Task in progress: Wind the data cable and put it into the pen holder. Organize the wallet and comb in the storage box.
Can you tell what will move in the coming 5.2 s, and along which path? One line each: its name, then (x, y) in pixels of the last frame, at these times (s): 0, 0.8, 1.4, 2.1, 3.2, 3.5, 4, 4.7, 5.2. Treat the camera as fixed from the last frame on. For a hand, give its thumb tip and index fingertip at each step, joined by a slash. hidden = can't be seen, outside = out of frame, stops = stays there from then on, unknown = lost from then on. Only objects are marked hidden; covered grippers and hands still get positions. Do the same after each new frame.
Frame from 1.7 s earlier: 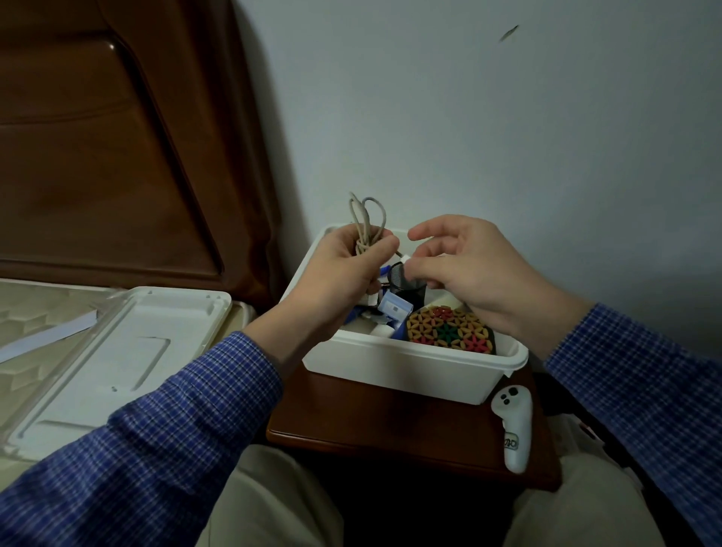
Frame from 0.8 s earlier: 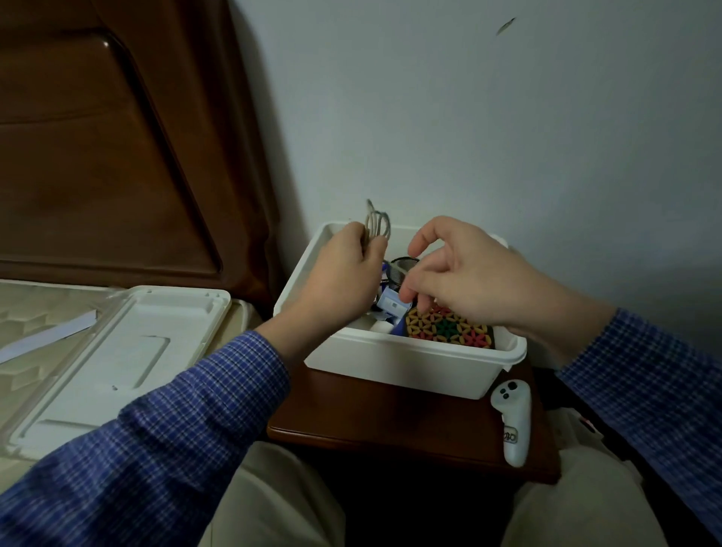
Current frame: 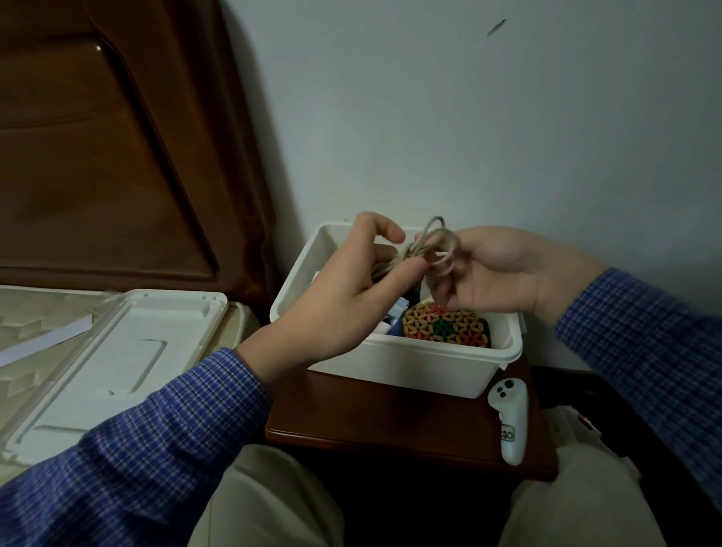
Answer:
coiled white data cable: (426, 246) (420, 238) (405, 257) (395, 266) (402, 267) stops
flower-patterned beaded coaster: (444, 327) (444, 327) (444, 327) (444, 327) (441, 328) (447, 331) (449, 326) (478, 256) (458, 279)
black wallet: hidden (480, 335) (480, 335) (480, 335) (480, 335) (480, 335) (405, 338) (411, 299) (436, 345)
left hand: (421, 259)/(408, 246) (415, 243)/(417, 238) (386, 275)/(385, 271) (382, 276)/(381, 280) (396, 302)/(390, 308) (398, 318)/(393, 322) (410, 325)/(411, 322) (386, 280)/(397, 279) (436, 336)/(430, 326)
right hand: (414, 247)/(417, 252) (413, 236)/(415, 240) (406, 254)/(409, 258) (391, 279)/(402, 274) (425, 345)/(422, 308) (432, 333)/(424, 305) (440, 309)/(434, 298) (479, 228)/(468, 228) (455, 257)/(447, 254)

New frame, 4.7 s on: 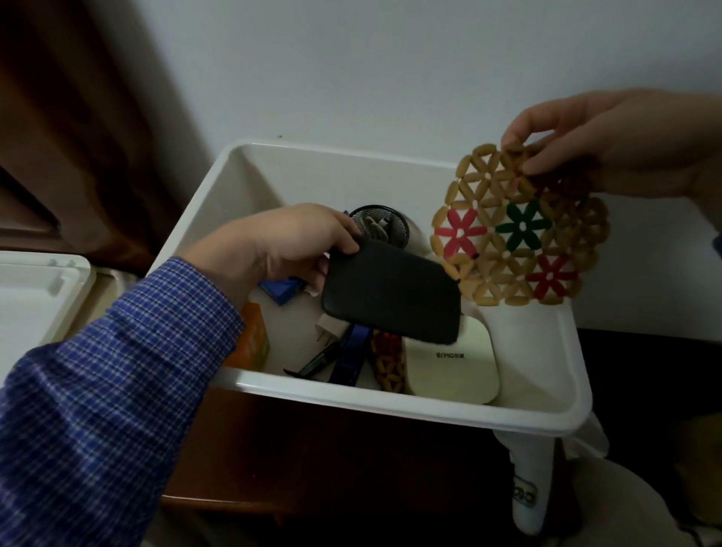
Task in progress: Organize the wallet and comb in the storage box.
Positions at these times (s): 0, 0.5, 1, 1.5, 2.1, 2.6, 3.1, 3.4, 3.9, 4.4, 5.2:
flower-patterned beaded coaster: (521, 226) (473, 255) (469, 249) (466, 228) (429, 340) (425, 349) (425, 344) (427, 348) (426, 355) (424, 353) (416, 391)
black wallet: (391, 291) (428, 363) (426, 364) (431, 346) (414, 199) (410, 208) (406, 207) (403, 199) (403, 203) (405, 207) (413, 233)
flat cream-colored case: (453, 361) (453, 361) (461, 321) (467, 294) (449, 244) (441, 253) (437, 250) (436, 240) (438, 244) (438, 248) (439, 284)
left hand: (349, 250)/(366, 249) (428, 351)/(415, 322) (437, 343)/(436, 315) (415, 322)/(436, 294) (377, 193)/(407, 193) (382, 203)/(400, 205) (381, 202)/(396, 205) (375, 192)/(393, 198) (375, 195)/(395, 200) (380, 199)/(399, 204) (388, 222)/(408, 229)
right hand: (530, 170)/(508, 167) (465, 214)/(452, 210) (463, 214)/(452, 208) (472, 197)/(464, 188) (430, 300)/(421, 302) (410, 352)/(383, 301) (424, 294)/(420, 296) (435, 302)/(429, 303) (412, 352)/(377, 310) (437, 357)/(379, 309) (477, 335)/(430, 317)

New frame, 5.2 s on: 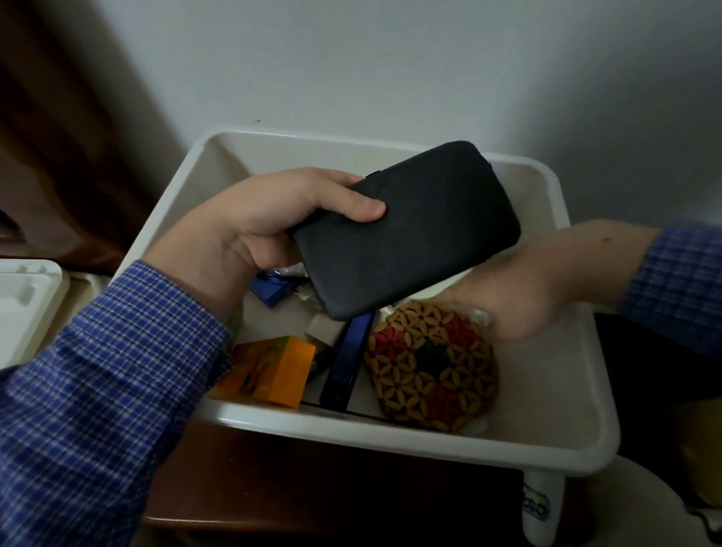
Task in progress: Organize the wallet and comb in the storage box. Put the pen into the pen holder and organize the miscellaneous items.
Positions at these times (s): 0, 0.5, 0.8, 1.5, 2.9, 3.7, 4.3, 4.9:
black wallet: (408, 230) (441, 317) (455, 363) (441, 356) stops
flat cream-colored case: (440, 288) (436, 372) (446, 415) (450, 400) stops
black tail comb: (355, 414) (355, 414) (355, 414) hidden (390, 219) (368, 192) (352, 178) (352, 178)
blue pen: (315, 217) (315, 217) (315, 217) (315, 217) (315, 217) (315, 217) (315, 217) (292, 224)
orange box: (269, 371) (269, 371) (269, 371) (270, 375) (192, 311) (306, 369) (226, 353) (226, 353)
white and green carton: hidden hidden hidden hidden (147, 295) (132, 276) stops
left hand: (380, 217)/(404, 222) (425, 297)/(438, 278) (443, 334)/(433, 318) (337, 361)/(333, 352) (267, 323)/(261, 292) (359, 301)/(339, 275) (294, 337)/(309, 348) (281, 297)/(269, 297)
right hand: (483, 336)/(431, 316) (456, 320)/(429, 277) (471, 355)/(459, 344) (365, 341)/(353, 339) (400, 211)/(386, 151) (361, 190)/(354, 147) (359, 243)/(340, 240) (329, 208)/(313, 217)

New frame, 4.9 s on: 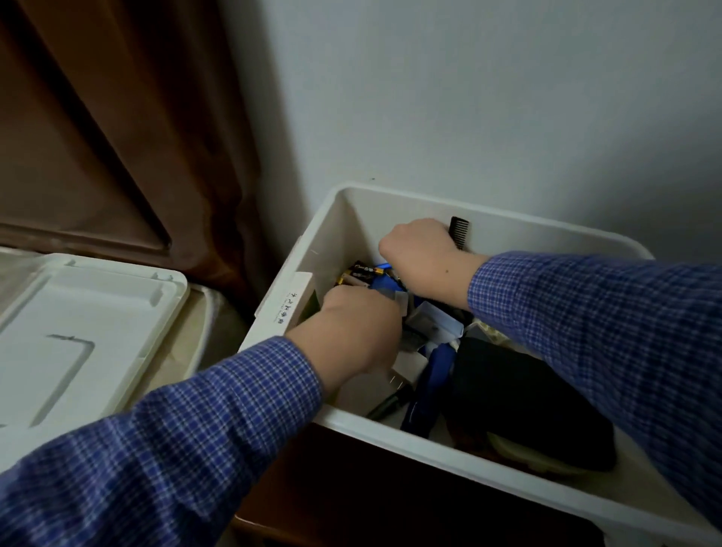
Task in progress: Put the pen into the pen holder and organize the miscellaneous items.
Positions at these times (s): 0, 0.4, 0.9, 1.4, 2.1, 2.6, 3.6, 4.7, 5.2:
blue pen: (385, 266) (384, 262) (404, 266) (386, 249) (381, 248) (386, 249) (415, 274) (459, 274) (442, 264)
blue pen: (419, 293) (419, 293) hidden hidden hidden hidden (427, 277) (468, 275) (451, 268)
small clear plastic box: (435, 323) (435, 323) (435, 323) (420, 323) (366, 392) stops
left hand: (378, 331)/(372, 329) (389, 313)/(376, 311) (415, 245)/(409, 273) (388, 224)/(395, 251) (378, 213)/(389, 245) (383, 219)/(395, 249) (430, 250)/(423, 279) (441, 328)/(449, 283) (429, 330)/(423, 340)
right hand: (422, 257)/(411, 264) (416, 246)/(411, 253) (412, 303)/(409, 305) (432, 321)/(419, 309) (407, 345)/(406, 346) (404, 343)/(404, 339) (426, 298)/(422, 290) (451, 261)/(461, 267) (487, 365)/(496, 333)

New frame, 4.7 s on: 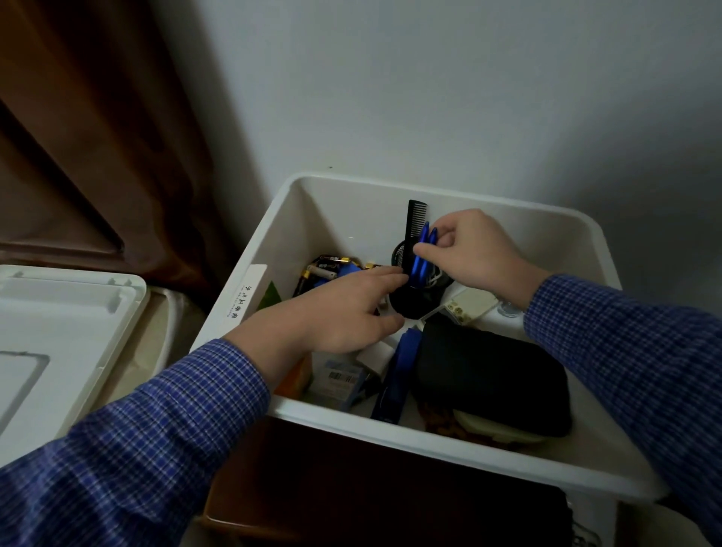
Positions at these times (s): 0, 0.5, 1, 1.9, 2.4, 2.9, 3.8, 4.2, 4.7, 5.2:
black wallet: (493, 376) (493, 376) (498, 403) stops
blue pen: (420, 257) (404, 250) stops
blue pen: (429, 258) (413, 251) stops
small dark green tool: (367, 390) (367, 390) (367, 390) (367, 390) (367, 390) (355, 398) (418, 325) (436, 271) (432, 262) (427, 271)
left hand: (403, 312)/(410, 267) (391, 315)/(387, 326) (388, 332)/(383, 337) (348, 387)/(345, 368) (348, 405)/(350, 368) (338, 397)/(331, 376) (389, 364)/(393, 368) (410, 300)/(401, 320) (379, 326)/(372, 317) (375, 344)/(373, 328)
right hand: (413, 245)/(422, 251) (447, 345)/(457, 313) (475, 405)/(460, 357) (385, 404)/(397, 379) (372, 392)/(397, 374) (363, 390)/(361, 373) (425, 330)/(416, 314) (459, 258)/(450, 262) (426, 249)/(424, 256) (444, 233)/(436, 234)

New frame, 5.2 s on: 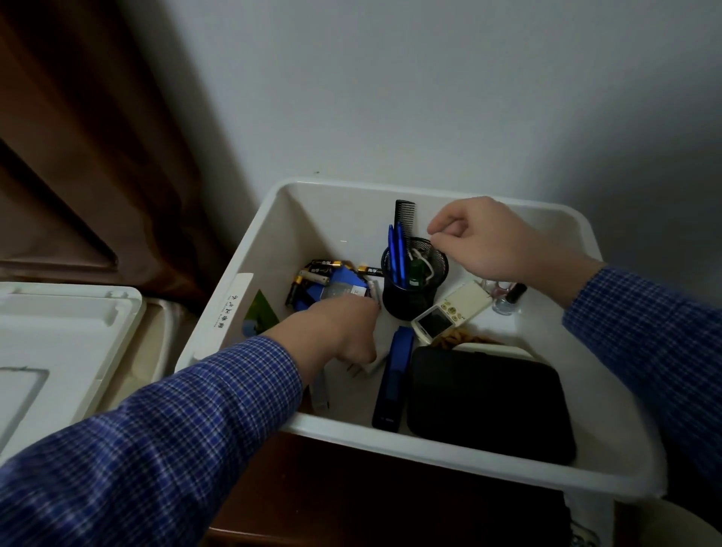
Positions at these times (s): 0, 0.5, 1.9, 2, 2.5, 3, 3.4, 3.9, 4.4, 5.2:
small clear packet with white label: hidden hidden (322, 219) (320, 219) (331, 211) (463, 403) (461, 412) stops
small clear packet with white label: (344, 291) (344, 291) (344, 291) (334, 298) (342, 301) (535, 419) stops
white remote control: (452, 312) (452, 312) (452, 312) (452, 312) (452, 312) (452, 312) (452, 312) (440, 318) (471, 298) (325, 386)
left hand: (369, 346)/(365, 331) (363, 350)/(368, 324) (319, 210)/(297, 198) (319, 211)/(296, 201) (332, 204)/(321, 200) (469, 396)/(467, 372) (376, 338)/(343, 337) (377, 323)/(355, 327) (356, 330)/(352, 327) (319, 347)/(337, 347)
right hand: (431, 234)/(423, 235) (373, 360)/(389, 348) (362, 331)/(354, 316) (356, 331)/(351, 328) (357, 304)/(363, 314) (514, 381)/(507, 376) (483, 307)/(469, 301) (471, 308)/(464, 301) (505, 288)/(510, 280) (357, 382)/(387, 382)

